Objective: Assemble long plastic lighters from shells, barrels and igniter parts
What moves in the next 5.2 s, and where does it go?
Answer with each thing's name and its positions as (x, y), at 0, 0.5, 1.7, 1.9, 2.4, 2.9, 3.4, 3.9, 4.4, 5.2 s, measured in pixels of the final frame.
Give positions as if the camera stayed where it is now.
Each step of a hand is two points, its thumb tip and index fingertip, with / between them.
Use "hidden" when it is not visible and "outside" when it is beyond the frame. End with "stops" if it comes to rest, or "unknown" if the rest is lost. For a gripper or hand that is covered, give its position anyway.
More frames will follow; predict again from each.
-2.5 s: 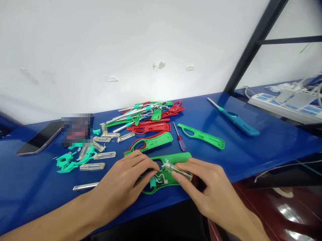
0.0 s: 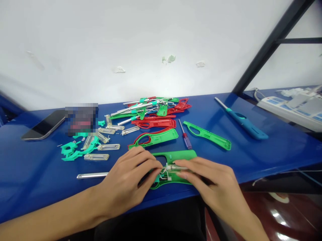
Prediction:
left hand: (159, 167)/(164, 169) (159, 167)/(164, 170) (161, 169)/(165, 171) (159, 170)/(166, 169) (162, 178)/(168, 169) (163, 178)/(168, 170) (163, 177)/(168, 170) (163, 177)/(169, 171) (162, 178)/(171, 174) (162, 178)/(167, 177)
right hand: (180, 172)/(173, 166) (181, 173)/(174, 167) (180, 173)/(173, 167) (181, 170)/(175, 165) (182, 166)/(177, 165) (185, 165)/(177, 163) (188, 165)/(177, 163) (187, 165)/(175, 165) (187, 166)/(175, 166) (182, 170)/(172, 166)

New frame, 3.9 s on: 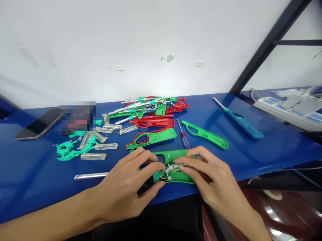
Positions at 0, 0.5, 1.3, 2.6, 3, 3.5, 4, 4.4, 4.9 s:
left hand: (161, 177)/(167, 170) (160, 177)/(169, 173) (160, 177)/(165, 176) (158, 177)/(169, 167) (133, 163)/(148, 166) (122, 163)/(133, 166) (128, 170)/(138, 175) (129, 170)/(137, 177) (129, 170)/(135, 178)
right hand: (185, 165)/(173, 164) (185, 166)/(173, 166) (180, 169)/(170, 165) (182, 171)/(171, 169) (194, 160)/(184, 157) (188, 161)/(178, 152) (186, 161)/(178, 153) (187, 160)/(179, 153) (189, 158)/(180, 152)

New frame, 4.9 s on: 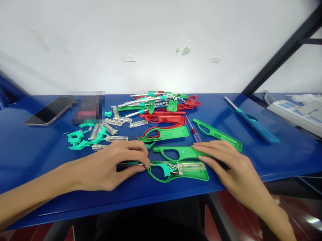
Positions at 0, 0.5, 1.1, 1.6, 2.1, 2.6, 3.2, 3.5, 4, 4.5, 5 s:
green lighter body with metal barrel: (178, 171) (176, 174) (174, 173) (175, 174) (175, 174) (175, 174) (176, 173) (175, 170) (175, 170) (173, 171) (171, 170)
green lighter cover shell: (182, 153) (182, 164) (177, 169) (177, 170) (176, 170) (176, 169) (176, 171) (176, 168) (176, 171) (174, 173) (172, 173)
left hand: (141, 164)/(147, 172) (138, 160)/(141, 157) (142, 166)/(152, 161) (140, 165)/(150, 164) (142, 166)/(150, 165) (141, 166)/(148, 167) (151, 173)/(149, 167) (150, 166)/(148, 163) (146, 162)/(159, 160) (150, 168)/(156, 161) (148, 165)/(154, 162)
right hand: (202, 157)/(193, 150) (205, 168)/(197, 160) (199, 174)/(189, 166) (200, 177)/(190, 168) (198, 178)/(189, 168) (196, 178)/(188, 168) (195, 179)/(190, 170) (194, 173)/(190, 167) (184, 176)/(179, 165) (185, 177)/(178, 167) (185, 175)/(177, 167)

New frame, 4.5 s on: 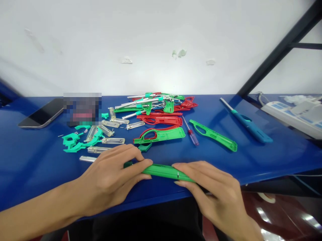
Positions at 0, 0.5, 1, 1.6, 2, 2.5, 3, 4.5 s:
green lighter body with metal barrel: (170, 173) (168, 172) (168, 175) (176, 165) (175, 168) (179, 168) (180, 167) (180, 172)
left hand: (146, 170)/(152, 163) (145, 167)/(151, 163) (147, 168)/(151, 164) (137, 149)/(145, 145) (141, 158)/(151, 151) (142, 162)/(152, 155) (144, 162)/(153, 155) (144, 166)/(155, 158)
right hand: (181, 178)/(174, 169) (181, 176)/(173, 168) (176, 178)/(169, 164) (181, 170)/(177, 163) (181, 171)/(175, 162) (183, 175)/(178, 160) (180, 175)/(178, 157) (185, 176)/(172, 166)

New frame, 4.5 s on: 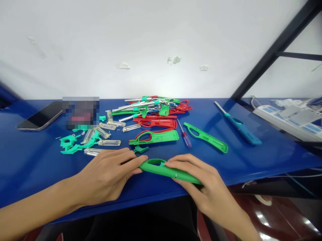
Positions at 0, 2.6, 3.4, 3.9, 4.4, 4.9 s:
green lighter body with metal barrel: (169, 172) (232, 132) (242, 140) stops
green lighter half shell: (206, 137) (206, 137) (175, 163) (175, 163) stops
right hand: (176, 176)/(164, 166) (224, 141)/(223, 136) (191, 170)/(187, 166) (190, 170)/(184, 169) (190, 171)/(182, 168) (193, 170)/(183, 168)

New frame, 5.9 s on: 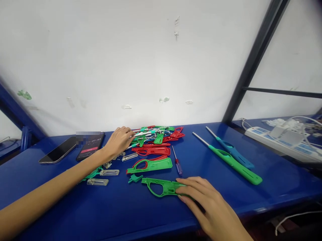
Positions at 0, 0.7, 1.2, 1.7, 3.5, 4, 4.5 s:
metal barrel with teal collar: (141, 132) (122, 123) (117, 128) (115, 123) (120, 131) stops
left hand: (136, 139)/(136, 131) (106, 114)/(105, 117) (101, 110)/(98, 121) (96, 113)/(101, 116) unknown
right hand: (182, 195)/(174, 193) (183, 197)/(175, 191) (182, 197)/(175, 191) (182, 198)/(175, 192) (142, 140)/(143, 135) (142, 138)/(144, 134) (143, 136)/(145, 132)

